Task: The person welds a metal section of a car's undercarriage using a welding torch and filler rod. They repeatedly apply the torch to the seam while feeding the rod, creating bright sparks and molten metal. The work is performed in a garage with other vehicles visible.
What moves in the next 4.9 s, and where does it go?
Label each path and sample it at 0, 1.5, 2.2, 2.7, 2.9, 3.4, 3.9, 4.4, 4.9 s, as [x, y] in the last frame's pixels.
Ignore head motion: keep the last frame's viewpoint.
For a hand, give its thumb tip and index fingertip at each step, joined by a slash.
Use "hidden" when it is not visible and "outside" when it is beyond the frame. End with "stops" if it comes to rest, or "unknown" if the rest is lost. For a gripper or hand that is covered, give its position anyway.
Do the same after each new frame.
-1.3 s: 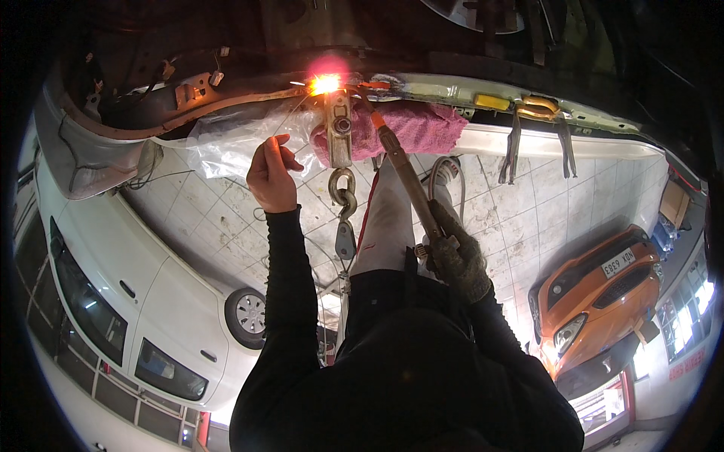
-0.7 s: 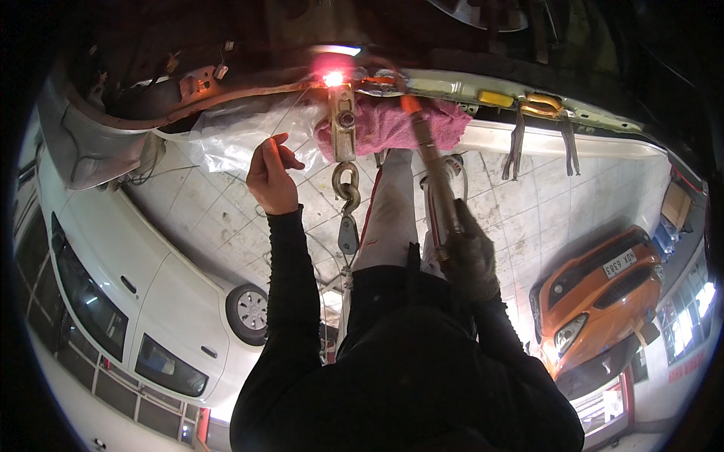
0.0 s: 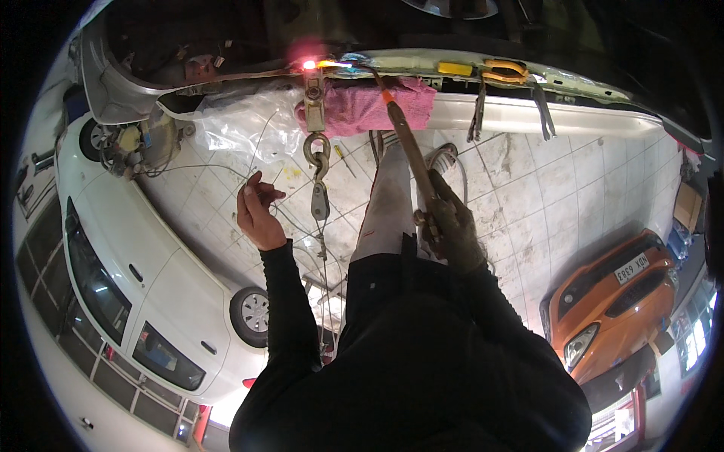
gas welding torch with orange collar: [412, 150] [388, 133] [396, 138] [393, 134] [385, 133] [398, 145] [503, 159] [406, 152] [407, 151]
thin metal filler rod: [260, 138] [263, 106] [256, 97] [251, 94] [250, 94] [253, 94] [258, 93] [256, 98] [255, 99]
left hand: [245, 189]/[259, 173] [238, 135]/[247, 128] [231, 124]/[242, 118] [229, 119]/[239, 114] [230, 118]/[239, 113] [232, 117]/[242, 112] [233, 117]/[243, 112] [230, 122]/[241, 119] [231, 125]/[241, 119]
right hand: [437, 203]/[430, 180] [406, 193]/[417, 169] [416, 202]/[422, 179] [413, 194]/[419, 175] [408, 194]/[414, 172] [413, 212]/[426, 183] [505, 232]/[511, 215] [425, 222]/[435, 192] [416, 217]/[429, 187]

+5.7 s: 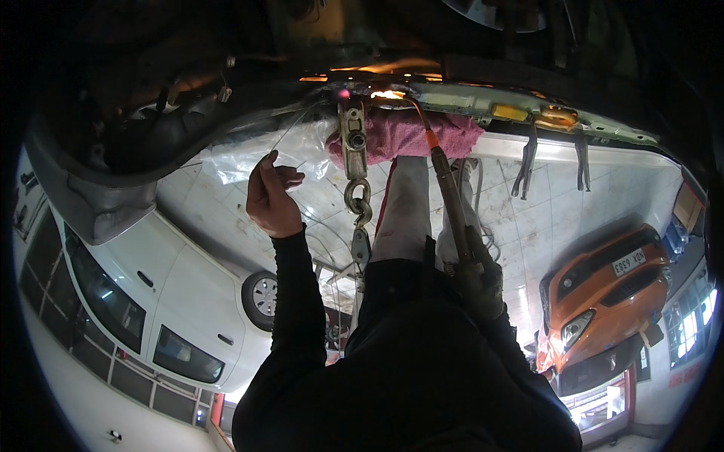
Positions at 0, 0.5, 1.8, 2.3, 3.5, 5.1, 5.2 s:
gas welding torch with orange collar: [448, 188] [447, 188] [450, 188] [452, 172] [427, 173] stops
thin metal filler rod: [288, 131] [302, 125] [287, 122] [295, 114] [310, 122] stops
left hand: [263, 164]/[275, 152] [281, 148]/[292, 140] [268, 147]/[278, 139] [269, 144]/[282, 135] [294, 155]/[306, 141] stops
right hand: [462, 260]/[471, 228] [462, 263]/[471, 230] [476, 262]/[473, 234] [464, 256]/[476, 219] [466, 236]/[455, 206] stops

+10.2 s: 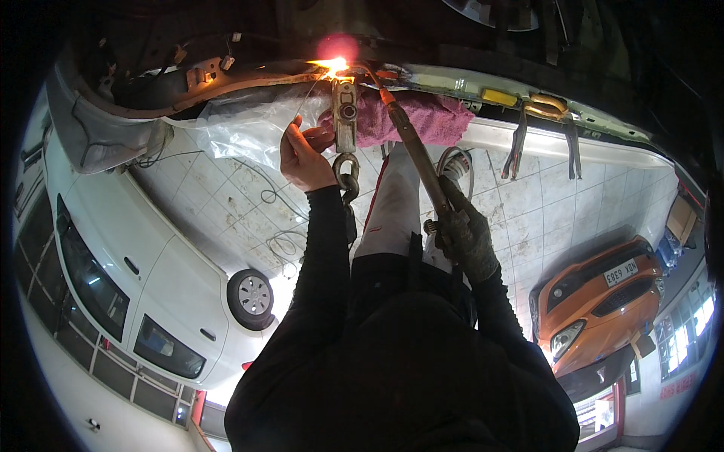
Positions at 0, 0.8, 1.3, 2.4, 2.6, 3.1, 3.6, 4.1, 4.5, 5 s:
gas welding torch with orange collar: [415, 150] [462, 166] [447, 176] [432, 163] [432, 164] [429, 163] [437, 172] [512, 180] [495, 155] [465, 155]
thin metal filler rod: [308, 96] [303, 101] [296, 165] [293, 112] [298, 110] [292, 107] [290, 111] [278, 120] [282, 135] [298, 117]
left hand: [289, 127]/[300, 117] [290, 146]/[298, 130] [288, 218]/[290, 198] [269, 153]/[282, 140] [274, 146]/[287, 134] [265, 144]/[276, 133] [265, 141]/[274, 133] [253, 157]/[260, 148] [257, 192]/[261, 179] [276, 162]/[281, 151]
right hand: [451, 211]/[443, 184] [490, 236]/[478, 206] [467, 227]/[462, 196] [453, 231]/[455, 206] [455, 231]/[456, 205] [455, 231]/[454, 209] [462, 242]/[462, 216] [539, 264]/[516, 232] [546, 235]/[518, 199] [514, 221]/[498, 194]

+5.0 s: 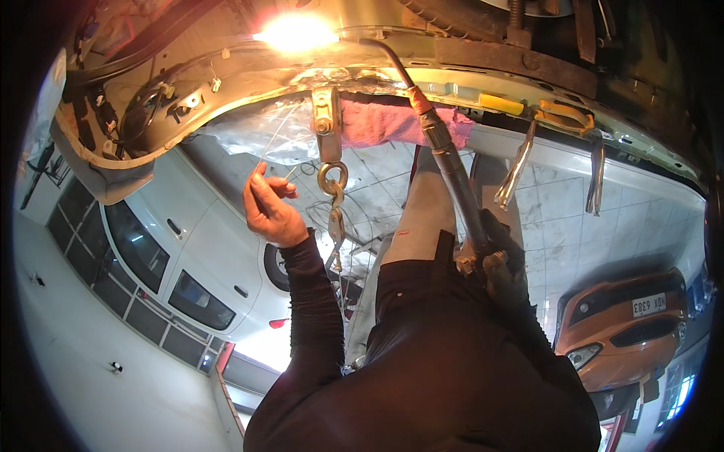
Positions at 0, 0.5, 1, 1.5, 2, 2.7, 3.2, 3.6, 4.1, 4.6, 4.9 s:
gas welding torch with orange collar: [451, 172] [408, 168] [414, 165] [416, 160] stops
thin metal filler rod: [276, 133] [278, 112] [290, 106] [287, 109] stops
left hand: [254, 179]/[264, 165] [257, 142]/[269, 132] [259, 129]/[272, 124] [262, 133]/[275, 125] stops
right hand: [491, 257]/[487, 218] [442, 234]/[442, 204] [464, 221]/[450, 202] [463, 225]/[452, 197] [461, 217]/[452, 191] stops

